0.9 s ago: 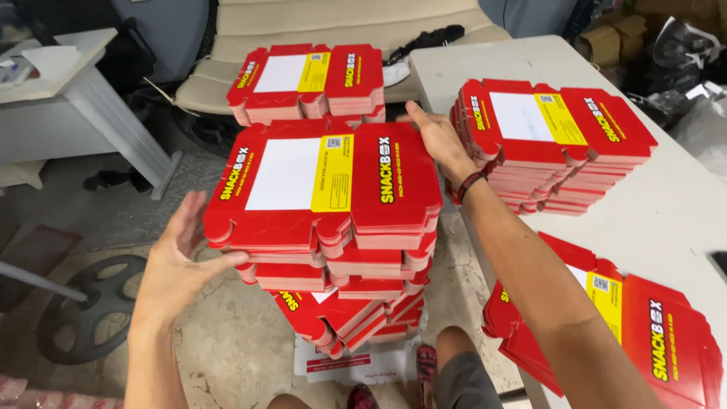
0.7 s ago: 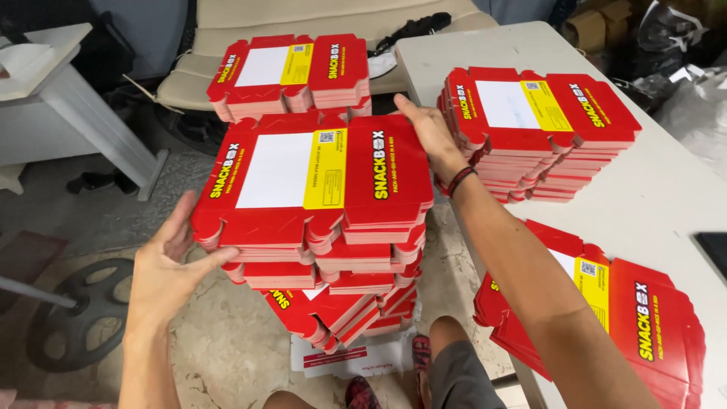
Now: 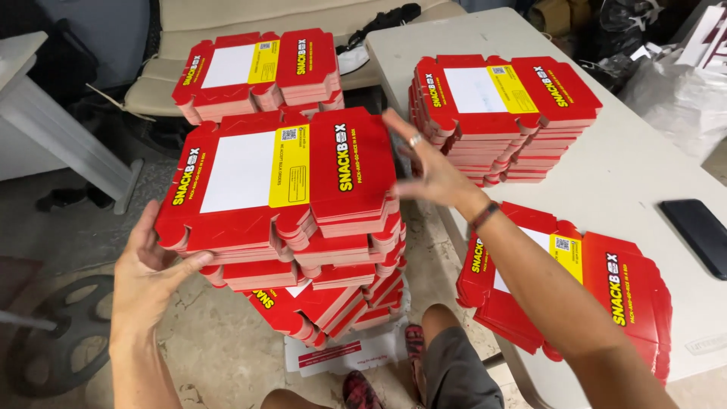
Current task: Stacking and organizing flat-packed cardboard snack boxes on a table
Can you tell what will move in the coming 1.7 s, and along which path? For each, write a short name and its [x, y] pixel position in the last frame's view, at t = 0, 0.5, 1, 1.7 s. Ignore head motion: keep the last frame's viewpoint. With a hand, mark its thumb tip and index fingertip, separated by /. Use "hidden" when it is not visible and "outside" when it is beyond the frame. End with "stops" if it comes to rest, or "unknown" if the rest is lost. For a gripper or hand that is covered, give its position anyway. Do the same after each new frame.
left hand: [198, 252]/[153, 201] [197, 250]/[151, 201] [232, 258]/[168, 204] [213, 239]/[165, 196]
right hand: [388, 190]/[381, 119] [378, 112]/[377, 120] [381, 108]/[379, 112] [392, 126]/[390, 113]

